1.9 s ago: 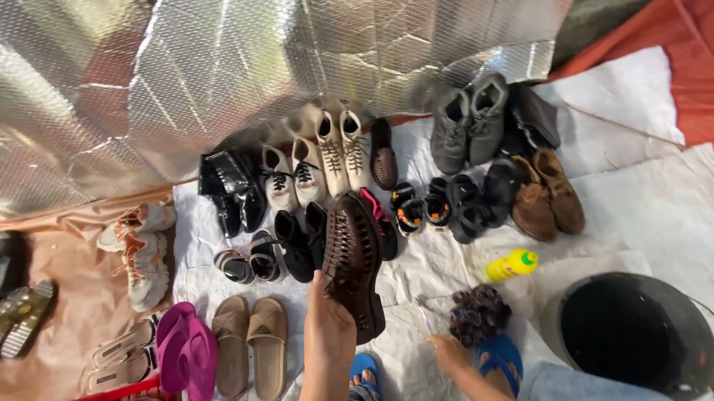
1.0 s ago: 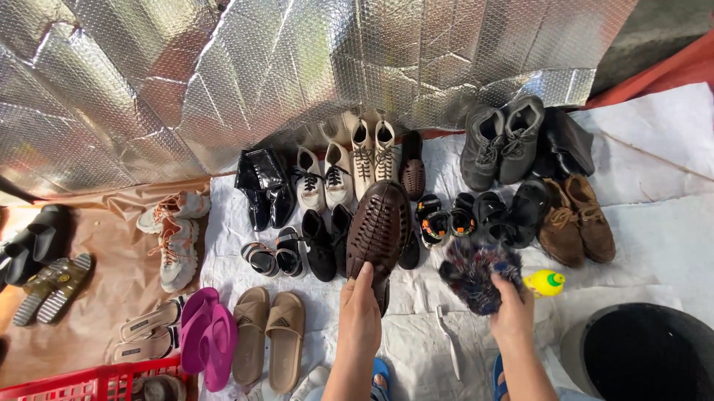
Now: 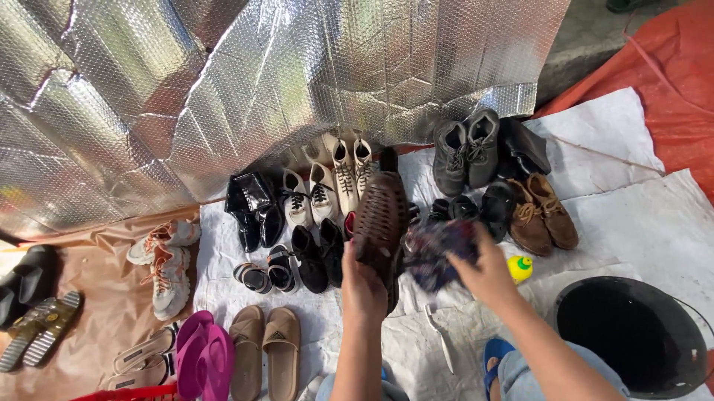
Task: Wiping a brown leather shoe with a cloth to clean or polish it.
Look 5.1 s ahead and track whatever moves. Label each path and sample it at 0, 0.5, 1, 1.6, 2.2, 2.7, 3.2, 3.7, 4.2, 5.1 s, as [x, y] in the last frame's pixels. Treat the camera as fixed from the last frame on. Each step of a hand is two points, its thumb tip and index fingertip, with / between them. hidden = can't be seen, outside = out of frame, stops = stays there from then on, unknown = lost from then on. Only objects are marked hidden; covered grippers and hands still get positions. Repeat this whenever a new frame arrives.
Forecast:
brown perforated shoe: [380, 236] [390, 241] [407, 261] [424, 250] [407, 253] [412, 247] [402, 261] [386, 221] [422, 239] [394, 249]
dark multicolored rag: [442, 254] [417, 250] [453, 212] [488, 213] [480, 201] [399, 270] [469, 203] [396, 266] [471, 202] [422, 255]
left hand: [347, 237]/[374, 232] [419, 262]/[419, 248] [445, 278]/[435, 294] [429, 271]/[423, 288] [436, 267]/[423, 290] [438, 270]/[432, 269] [433, 272]/[427, 290] [362, 242]/[384, 226] [403, 253]/[412, 237] [390, 252]/[395, 236]
right hand: [446, 260]/[454, 232] [412, 276]/[401, 262] [446, 222]/[444, 207] [481, 210]/[491, 200] [467, 206]/[474, 189] [405, 274]/[382, 272] [463, 212]/[465, 197] [403, 279]/[393, 266] [463, 216]/[467, 192] [420, 268]/[416, 243]

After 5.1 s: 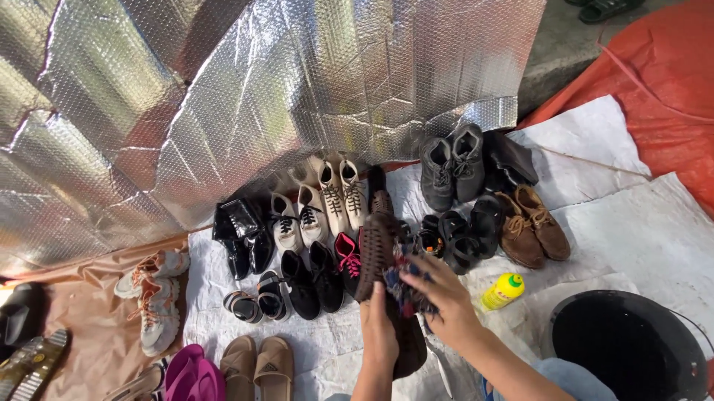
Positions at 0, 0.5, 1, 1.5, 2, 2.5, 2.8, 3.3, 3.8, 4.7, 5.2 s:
brown perforated shoe: [383, 278] [381, 282] [383, 272] [405, 295] [348, 274] [377, 275] [410, 236] [390, 285] [403, 304] [368, 285] [370, 290]
dark multicolored rag: [411, 284] [436, 293] [395, 316] [415, 271] [422, 302] [442, 300] [454, 298] [451, 298] [384, 255] [483, 275] [475, 274]
left hand: [378, 282]/[383, 263] [355, 273]/[372, 259] [336, 284]/[389, 264] [391, 294]/[406, 255] [326, 286]/[340, 263] [442, 288]/[420, 305] [441, 325]/[447, 320] [365, 266]/[382, 256] [372, 264]/[383, 252] [319, 267]/[356, 244] [323, 270]/[383, 251]
right hand: [410, 296]/[403, 273] [439, 301]/[424, 275] [411, 335]/[380, 324] [418, 284]/[410, 251] [424, 311]/[406, 289] [413, 298]/[414, 284] [438, 277]/[437, 270] [420, 294]/[419, 265] [394, 282]/[370, 253] [483, 267]/[481, 245] [492, 258]/[490, 236]

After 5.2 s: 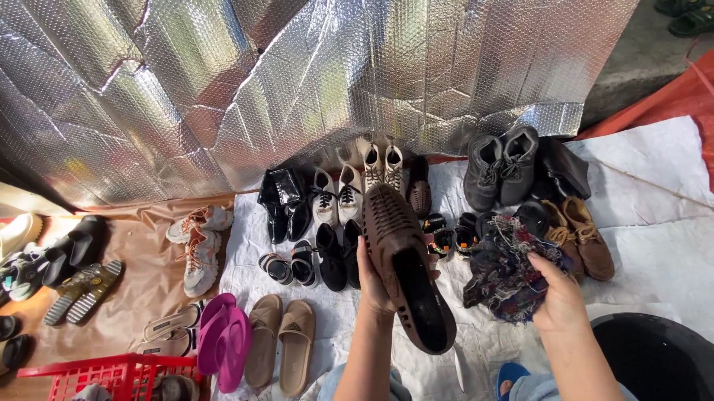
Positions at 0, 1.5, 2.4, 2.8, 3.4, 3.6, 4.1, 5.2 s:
brown perforated shoe: [404, 265] [429, 274] [445, 272] [437, 268] [436, 270] [431, 269] [411, 263] [413, 265]
dark multicolored rag: [510, 271] [457, 285] hidden hidden hidden hidden [448, 304] [440, 324]
left hand: [362, 238]/[421, 231] [395, 248]/[426, 240] [415, 251]/[446, 244] [406, 248]/[450, 245] [404, 252]/[443, 244] [401, 252]/[439, 245] [376, 243]/[418, 235] [378, 247]/[416, 239]
right hand: [531, 256]/[532, 236] [444, 294]/[441, 270] [445, 318]/[440, 269] [425, 290]/[418, 248] [421, 296]/[411, 250] [416, 304]/[410, 270] [449, 294]/[434, 272] [420, 336]/[416, 301]

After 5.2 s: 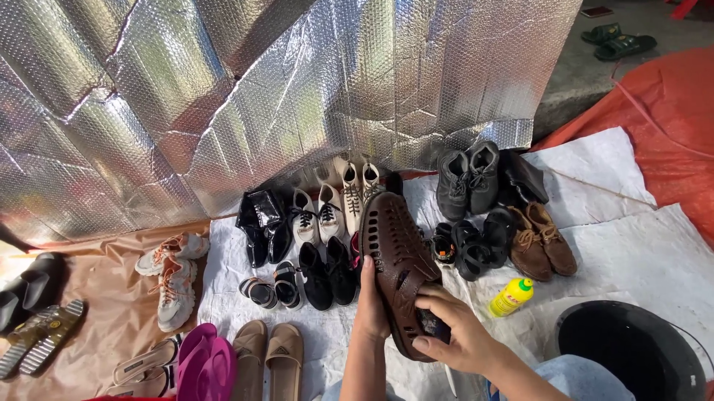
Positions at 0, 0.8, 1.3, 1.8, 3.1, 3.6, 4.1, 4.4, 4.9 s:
brown perforated shoe: [402, 272] [408, 269] [411, 269] [398, 273] [386, 264] [395, 249] [432, 275] [431, 285] [380, 259]
dark multicolored rag: [433, 324] hidden hidden hidden [492, 258] [468, 273] [454, 251] [445, 250] [423, 317]
left hand: [367, 257]/[402, 247] [376, 255]/[406, 239] [377, 259]/[408, 246] [368, 263]/[393, 242] [344, 247]/[392, 232] [383, 248]/[366, 229] [419, 268]/[427, 261] [417, 271]/[428, 265] [349, 255]/[368, 239]
right hand: [416, 337]/[408, 305] [378, 308]/[392, 261] [377, 330]/[391, 265] [376, 324]/[410, 277] [496, 258]/[492, 233] [473, 271]/[474, 260] [444, 274]/[458, 237] [436, 272]/[440, 248] [418, 337]/[417, 326]

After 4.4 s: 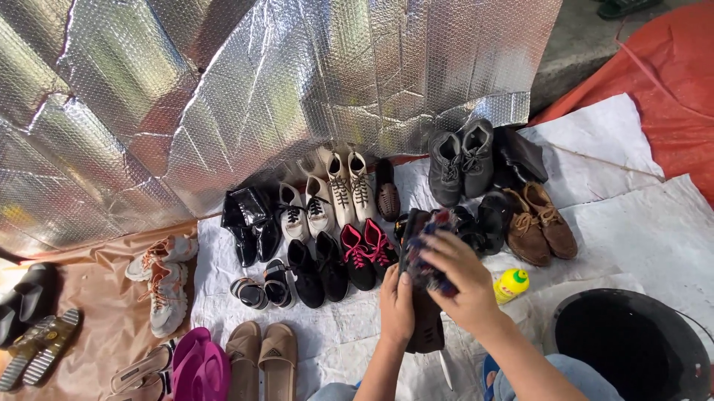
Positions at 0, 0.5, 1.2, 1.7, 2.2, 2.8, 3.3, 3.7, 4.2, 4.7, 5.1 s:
brown perforated shoe: [419, 287] [364, 262] [355, 263] [380, 282] [379, 294] [351, 261] [330, 291] [335, 289] [340, 301] [313, 306] [311, 313]
dark multicolored rag: [430, 254] [411, 323] [470, 285] [463, 357] [454, 387] [424, 387] [400, 387] [621, 288] [465, 348] [453, 313] [453, 313]
left hand: [403, 274]/[416, 265] [329, 262]/[352, 240] [311, 245]/[338, 243] [324, 251]/[361, 246] [323, 264]/[360, 253] [379, 290]/[362, 274] [332, 307]/[312, 287] [311, 294]/[321, 276] [313, 304]/[327, 290] [292, 320]/[311, 320] [300, 315]/[311, 296]
right hand: [422, 278]/[423, 253] [407, 343]/[404, 334] [457, 271]/[466, 257] [432, 330]/[437, 328] [424, 347]/[444, 348] [401, 307]/[410, 304] [355, 351]/[390, 348] [668, 244]/[636, 238] [455, 323]/[457, 318] [432, 335]/[436, 317] [364, 350]/[354, 310]

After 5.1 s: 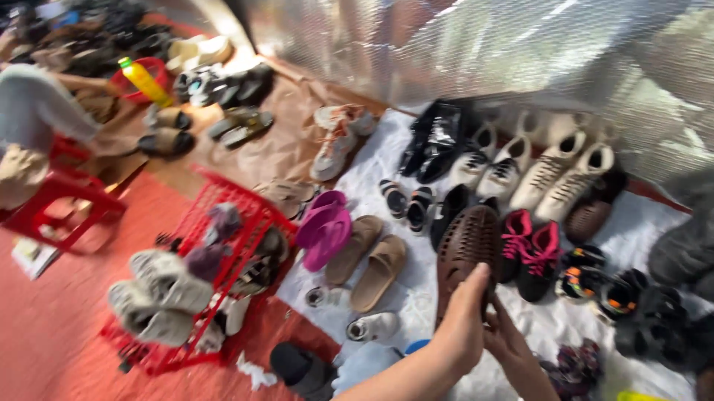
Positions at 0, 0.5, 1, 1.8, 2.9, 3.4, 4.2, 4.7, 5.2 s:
brown perforated shoe: [466, 267] [502, 323] [500, 353] [557, 318] [649, 322] [623, 287] [609, 308] [644, 313] [606, 313]
small light gray cloth: [223, 219] [223, 219] [220, 234] [536, 256] outside [636, 219] [628, 229] [703, 301] [627, 233]
left hand: [481, 268]/[492, 257] [326, 264]/[320, 251] [229, 244]/[202, 220] [508, 263]/[522, 223] [656, 277]/[710, 272] [578, 227]/[614, 196] [590, 239]/[610, 202] [632, 309]/[680, 286] [570, 252]/[609, 213]
right hand: [485, 334]/[491, 292] [526, 369]/[518, 342] [518, 391]/[513, 373] [581, 330]/[568, 320] [678, 339]/[685, 322] [672, 320]/[669, 305] [652, 338]/[649, 322] [688, 336]/[681, 324] [639, 330]/[641, 348]

